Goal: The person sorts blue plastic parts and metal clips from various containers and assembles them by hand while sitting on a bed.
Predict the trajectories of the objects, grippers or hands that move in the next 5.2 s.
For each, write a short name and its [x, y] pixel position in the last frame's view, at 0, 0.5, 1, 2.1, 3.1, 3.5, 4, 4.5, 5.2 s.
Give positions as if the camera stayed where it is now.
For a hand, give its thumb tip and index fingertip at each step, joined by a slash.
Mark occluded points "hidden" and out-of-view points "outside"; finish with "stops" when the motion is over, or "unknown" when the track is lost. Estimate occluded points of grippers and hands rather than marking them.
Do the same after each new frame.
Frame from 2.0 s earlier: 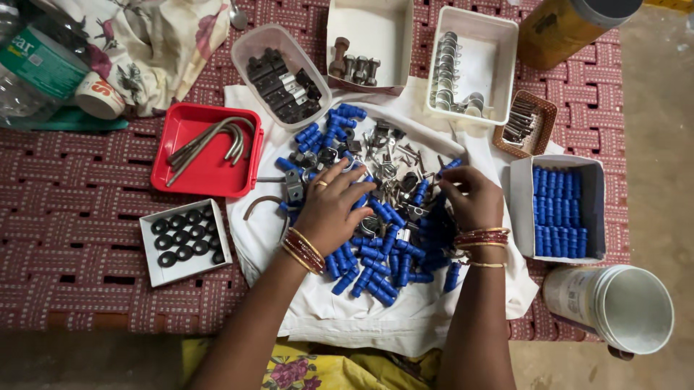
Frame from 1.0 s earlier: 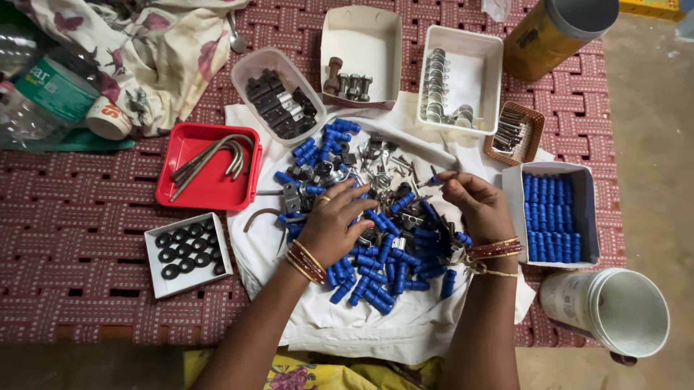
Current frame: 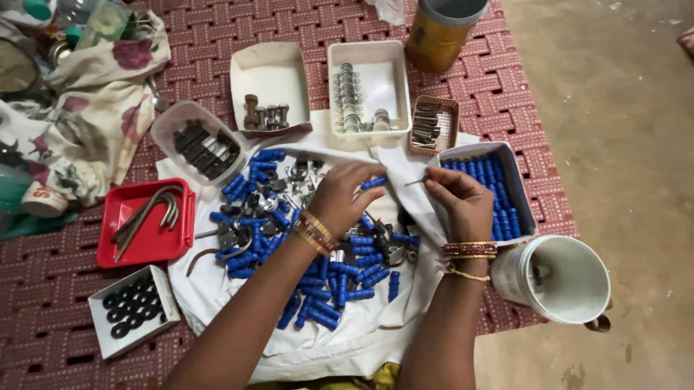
thin metal screw: [415, 182] [450, 167] [446, 122] hidden hidden hidden hidden hidden hidden
left hand: [381, 188]/[381, 167] [452, 176]/[452, 156] [443, 124]/[445, 114] [427, 110]/[437, 108] [299, 233]/[292, 216] [285, 238]/[278, 223] [289, 235]/[282, 215] [286, 234]/[279, 216] [275, 224]/[280, 206]
right hand: [430, 185]/[433, 171] [456, 173]/[461, 161] [478, 170]/[487, 156] [491, 165]/[499, 155] [391, 179]/[395, 166] [355, 195]/[358, 180] [342, 201]/[348, 193] [342, 214]/[349, 207] [295, 227]/[295, 214]

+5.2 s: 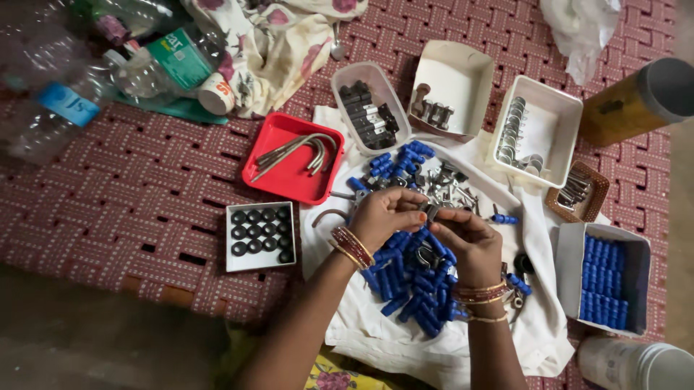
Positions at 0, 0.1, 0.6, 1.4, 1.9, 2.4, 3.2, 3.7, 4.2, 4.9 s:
black metal clip: [429, 211] [428, 210] [388, 172] [376, 82] [372, 87] [373, 88] [375, 90] stops
left hand: [419, 215]/[424, 199] [415, 211]/[421, 197] [381, 175]/[380, 152] [302, 131]/[334, 116] [304, 131]/[336, 116] [306, 130]/[336, 115] [310, 131]/[340, 117] [310, 131]/[339, 117] [311, 131]/[340, 116] [321, 134]/[349, 123]
right hand: [440, 226]/[443, 214] [435, 222]/[436, 215] [395, 181]/[399, 159] [377, 87]/[378, 73] [376, 95]/[374, 80] [380, 95]/[375, 81] [382, 97]/[376, 86] [381, 97]/[376, 87] [385, 86]/[385, 71] [437, 199]/[440, 189]

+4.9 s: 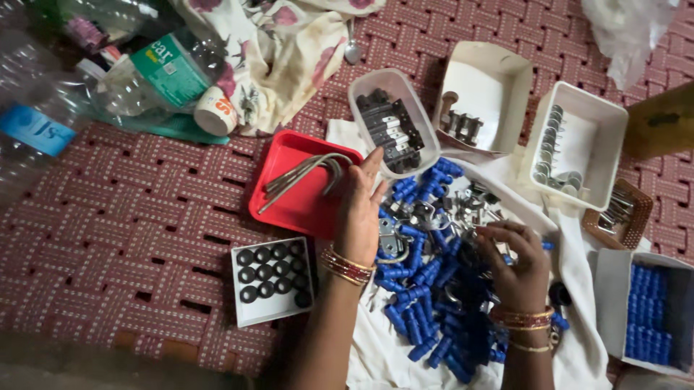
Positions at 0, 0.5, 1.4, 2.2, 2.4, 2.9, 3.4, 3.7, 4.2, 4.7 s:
thin metal screw: hidden hidden hidden hidden hidden [520, 245] [526, 252] [522, 255] [535, 256] [562, 267]
left hand: [350, 172]/[378, 151] [423, 202]/[416, 177] [451, 257]/[456, 229] [451, 255]/[442, 238] [453, 256]/[448, 237] [454, 257]/[451, 239] [452, 256]/[449, 239] [451, 256]/[449, 239] [451, 258]/[450, 242] [537, 275]/[541, 253]
right hand: [480, 240]/[484, 229] [517, 258]/[516, 252] [504, 252]/[505, 236] [460, 256]/[461, 240] [460, 256]/[461, 234] [521, 255]/[527, 244] [528, 259]/[529, 237] [544, 255]/[533, 247] [557, 253]/[549, 246] [589, 268]/[588, 259]

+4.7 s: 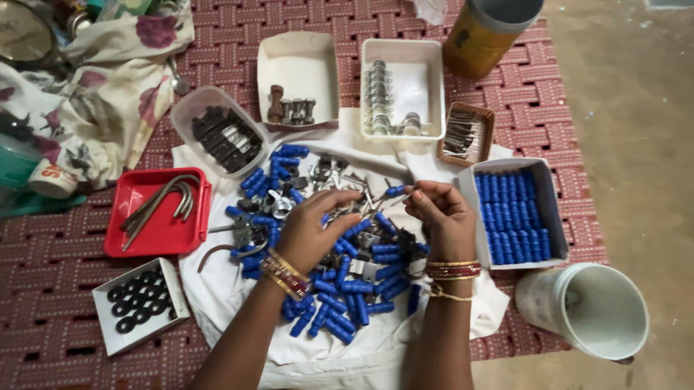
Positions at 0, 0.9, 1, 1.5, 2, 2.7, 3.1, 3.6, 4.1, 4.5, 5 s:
silver curved metal clip: hidden hidden hidden hidden hidden hidden hidden hidden hidden [355, 218] [368, 211]
left hand: [357, 216]/[355, 196] [477, 150]/[473, 145] [475, 149]/[473, 146] [459, 140]/[462, 144] [467, 147]/[466, 144] [369, 200]/[363, 193] [293, 230]/[285, 222] [307, 233]/[301, 217] [311, 238]/[305, 215] [316, 238]/[307, 211] [316, 239]/[309, 211]
right hand: [419, 193]/[420, 185] [510, 190]/[516, 176] [512, 190]/[517, 178] [514, 188]/[516, 176] [516, 187]/[518, 177] [475, 189]/[477, 178] [402, 197]/[403, 186] [375, 201]/[375, 193] [361, 214]/[373, 199] [353, 229]/[359, 206] [373, 222]/[380, 200]

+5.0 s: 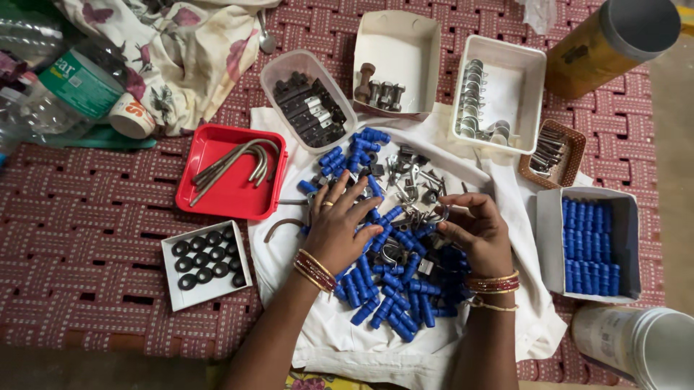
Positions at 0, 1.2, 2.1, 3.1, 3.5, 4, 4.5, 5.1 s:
silver curved metal clip: [440, 212] [494, 184] [512, 62] [485, 48] [482, 54] [479, 53] [474, 56] [474, 56]
left hand: [381, 230]/[379, 201] [439, 189]/[444, 149] [466, 159]/[461, 112] [472, 160]/[461, 107] [473, 160]/[461, 107] [472, 160]/[460, 109] [468, 159]/[460, 110] [460, 175]/[456, 118]
right hand: [442, 225]/[455, 204] [495, 198]/[506, 183] [510, 78]/[522, 69] [494, 52]/[489, 45] [492, 55]/[482, 48] [499, 58]/[488, 53] [519, 97]/[516, 84] [507, 210]/[507, 199]

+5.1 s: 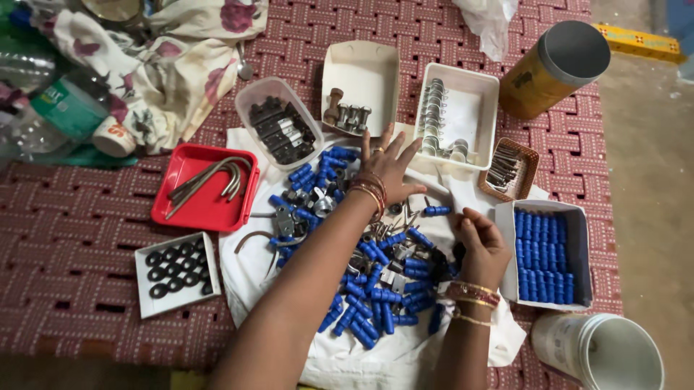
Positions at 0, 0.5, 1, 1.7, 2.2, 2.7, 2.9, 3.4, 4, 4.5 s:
black rubber ring: hidden hidden hidden [396, 206] [405, 200] [375, 206] [347, 214] [253, 235] [218, 245] [163, 287]
left hand: [424, 189]/[418, 137] [349, 243]/[341, 214] [343, 259]/[342, 221] [333, 251]/[330, 215] [329, 249]/[328, 215] [320, 245]/[317, 213] [274, 232]/[266, 197] [159, 231]/[144, 207] [162, 261]/[150, 224] [161, 251]/[153, 231]
right hand: [467, 221]/[467, 211] [453, 220]/[454, 212] [419, 223]/[423, 210] [391, 209]/[394, 195] [408, 210]/[413, 189] [378, 218]/[380, 196] [353, 224]/[351, 203] [264, 246]/[260, 228] [230, 254]/[224, 237] [177, 290]/[159, 274]

